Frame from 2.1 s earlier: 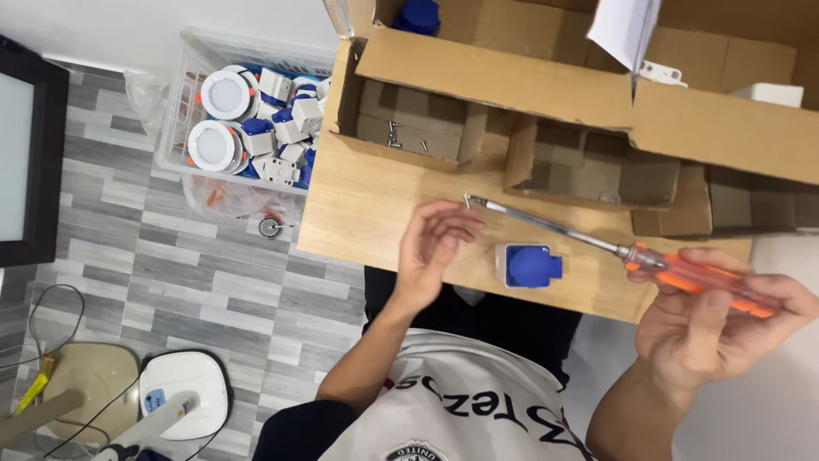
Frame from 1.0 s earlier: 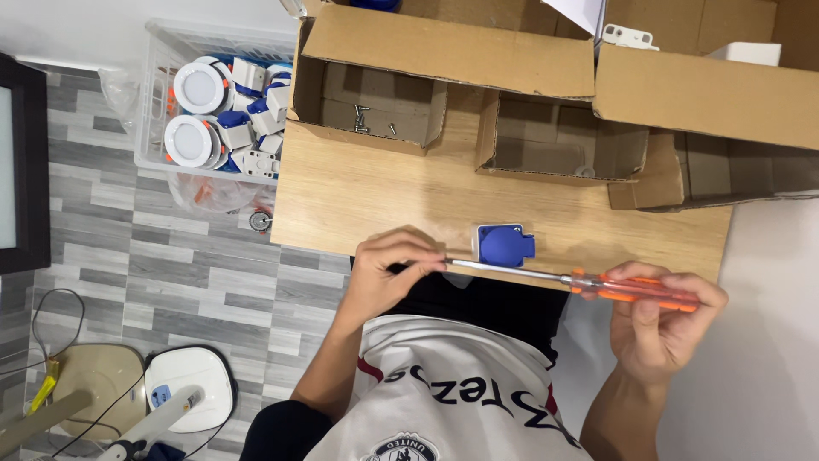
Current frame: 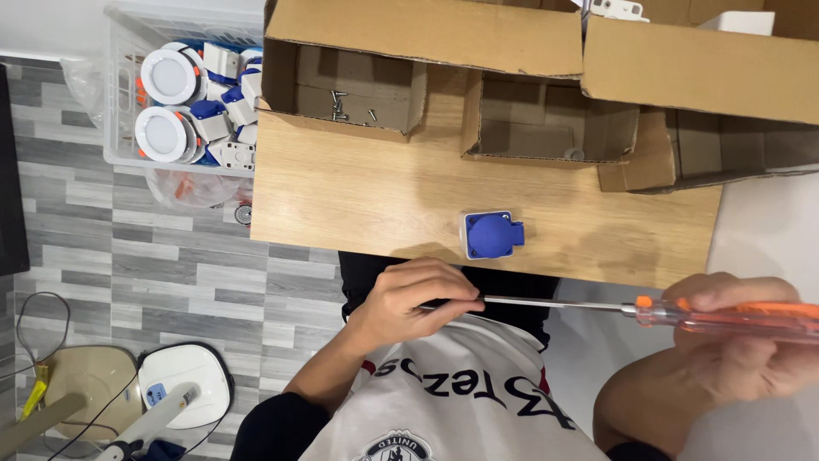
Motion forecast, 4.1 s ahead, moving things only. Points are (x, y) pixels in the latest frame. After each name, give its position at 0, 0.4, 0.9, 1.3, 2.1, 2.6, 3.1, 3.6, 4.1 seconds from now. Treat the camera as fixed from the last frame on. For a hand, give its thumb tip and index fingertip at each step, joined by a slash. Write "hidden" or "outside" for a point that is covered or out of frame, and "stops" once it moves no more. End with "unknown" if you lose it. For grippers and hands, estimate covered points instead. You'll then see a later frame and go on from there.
orange-handled screwdriver: (640, 309) (657, 309) (634, 281) (623, 271) (603, 266) (607, 269) (600, 266) (607, 272) (599, 273)
small silver screw: (480, 298) (506, 273) (519, 251) (519, 248) (528, 244) (535, 246) stops
left hand: (482, 307)/(474, 296) (483, 275)/(467, 238) (489, 261)/(486, 210) (495, 268)/(489, 206) (501, 281)/(501, 214) stops
right hand: (761, 343)/(791, 308) (818, 373)/(738, 308) (758, 346)/(697, 272) (716, 315)/(670, 258) (625, 291)/(731, 292) (695, 294)/(692, 278) (585, 306)/(671, 263) (665, 301)/(650, 304) (591, 311)/(641, 281)

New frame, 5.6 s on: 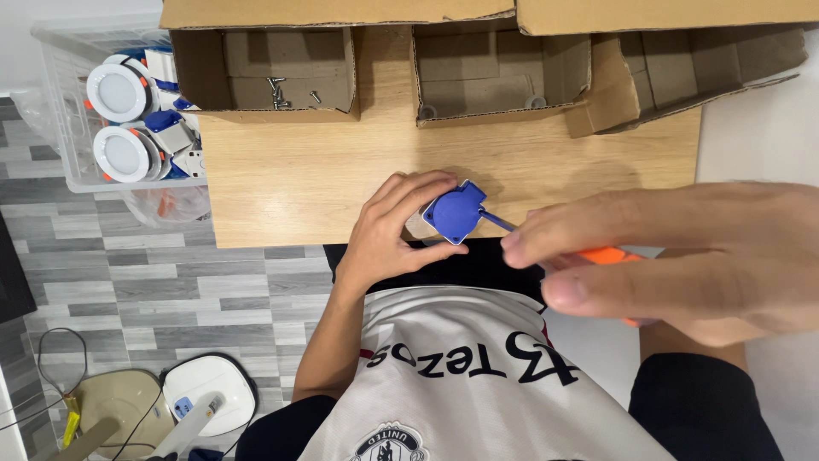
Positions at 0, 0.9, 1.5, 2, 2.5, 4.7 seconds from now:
orange-handled screwdriver: (550, 251) (555, 252) (541, 235) (525, 236) (523, 229) (484, 133)
left hand: (471, 253)/(456, 183) (470, 255)/(453, 186) (469, 256)/(453, 187) (469, 257)/(452, 189) (470, 259)/(450, 189) (470, 241)/(437, 189)
right hand: (614, 283)/(556, 276) (593, 243)/(543, 224) (583, 256)/(508, 214) (565, 288)/(508, 231) (573, 265)/(562, 223) (603, 136)/(569, 132)

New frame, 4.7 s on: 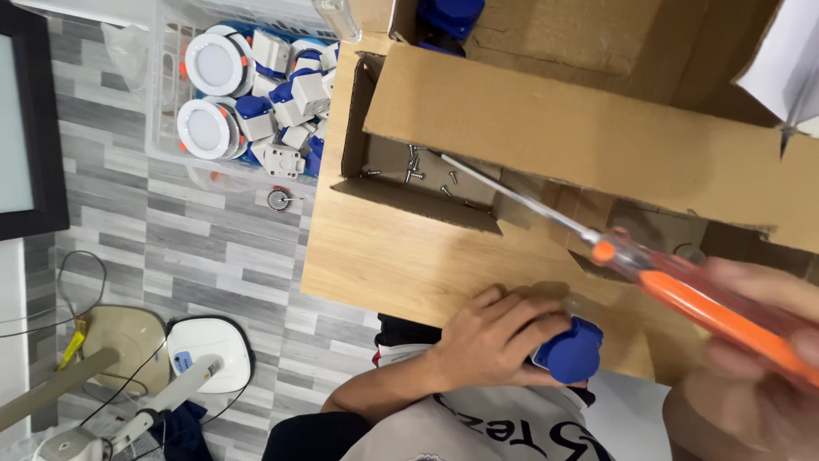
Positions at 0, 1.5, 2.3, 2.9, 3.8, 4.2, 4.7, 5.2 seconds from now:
orange-handled screwdriver: (612, 250) (680, 426) outside (668, 457) outside outside outside outside
blue and white lidded socket: (568, 350) (574, 369) (574, 369) (574, 369) (570, 366) (567, 352) stops
small silver screw: hidden (488, 366) (503, 415) (513, 413) (590, 436) outside outside outside
left hand: (584, 385)/(564, 318) (486, 368)/(483, 339) (501, 408)/(505, 403) (512, 410)/(512, 404) (557, 421)/(571, 386) (572, 397)/(605, 369) (579, 394)/(601, 370) (583, 398)/(593, 375)
right hand: (768, 321)/(719, 292) outside outside outside outside outside outside outside

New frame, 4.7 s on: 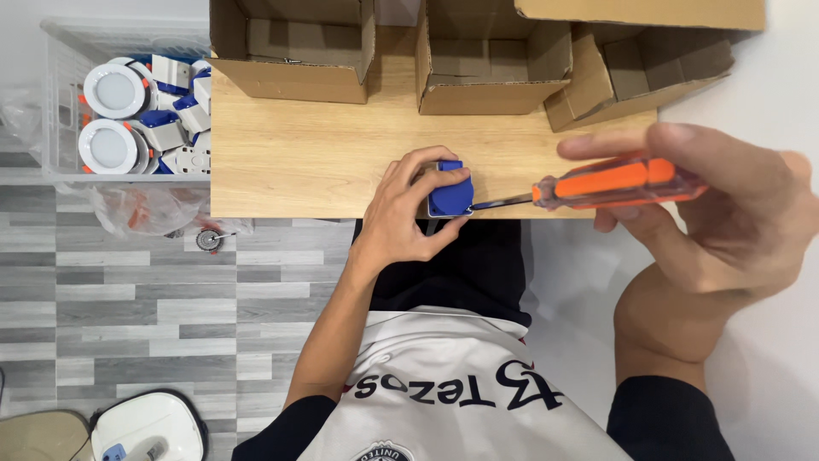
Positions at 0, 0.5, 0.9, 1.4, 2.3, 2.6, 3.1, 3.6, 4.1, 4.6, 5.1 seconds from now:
orange-handled screwdriver: (550, 193) (552, 182) (552, 209) (549, 197) (543, 201) (554, 195) (545, 215) (557, 194) (547, 201) (541, 194) (539, 194)
small silver screw: (470, 209) (473, 220) (474, 240) (483, 229) (485, 218) (482, 214) (486, 223) (494, 232) (497, 231) (494, 215) (491, 200)
right hand: (625, 185)/(665, 130) (549, 158)/(640, 94) (615, 205)/(628, 132) (521, 176)/(615, 103) (532, 216)/(592, 146) (501, 190)/(600, 147) (589, 221)/(562, 176) (506, 177)/(590, 120) (561, 198)/(589, 126) (500, 221)/(566, 143) (552, 230)/(580, 164)

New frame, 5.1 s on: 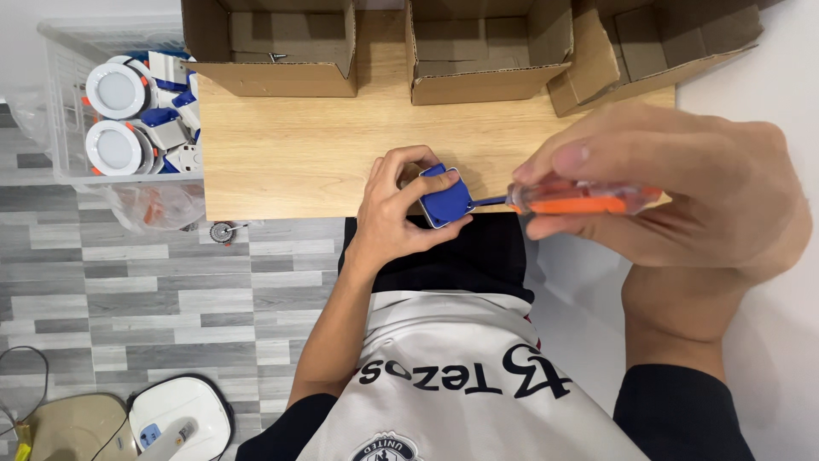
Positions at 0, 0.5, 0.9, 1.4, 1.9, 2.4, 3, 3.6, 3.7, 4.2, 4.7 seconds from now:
small silver screw: (471, 205) (465, 199) (462, 198) (461, 194) (450, 177) (458, 183) (459, 178) (461, 179) (463, 182) stops
right hand: (539, 234)/(563, 166) (575, 211)/(559, 157) (519, 245)/(565, 179) (578, 237)/(519, 186) (594, 251)/(542, 188) (631, 224)/(543, 211) (590, 196)/(602, 213) (575, 242)/(551, 198) (587, 194)/(508, 195) (562, 243)/(540, 173) (556, 247)/(534, 173)

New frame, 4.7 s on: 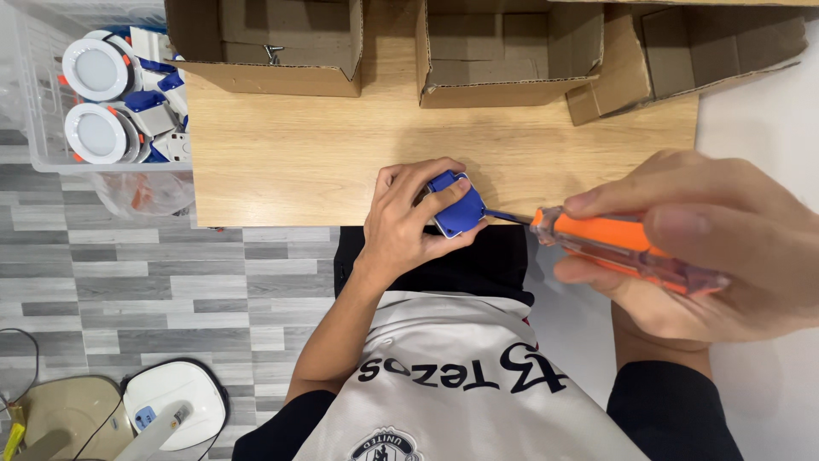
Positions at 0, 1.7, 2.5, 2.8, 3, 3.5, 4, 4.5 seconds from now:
orange-handled screwdriver: (548, 225) hidden (380, 46) (383, 46) (401, 33) (442, 31) (551, 189) (525, 236)
blue and white lidded socket: (454, 205) (463, 194) (461, 189) (461, 192) (459, 192) (461, 195) stops
small silver screw: (484, 211) (487, 180) (484, 173) (484, 176) (484, 177) (488, 185) (489, 193) (489, 193)
small silver screw: hidden hidden (264, 26) (259, 20) (264, 3) (299, 15) (364, 143) (391, 215)
left hand: (492, 222)/(467, 187) (499, 225)/(467, 171) (488, 206)/(467, 168) (490, 213)/(469, 169) (492, 224)/(463, 165) (492, 242)/(469, 180) (346, 213)/(334, 183) (391, 238)/(386, 222)

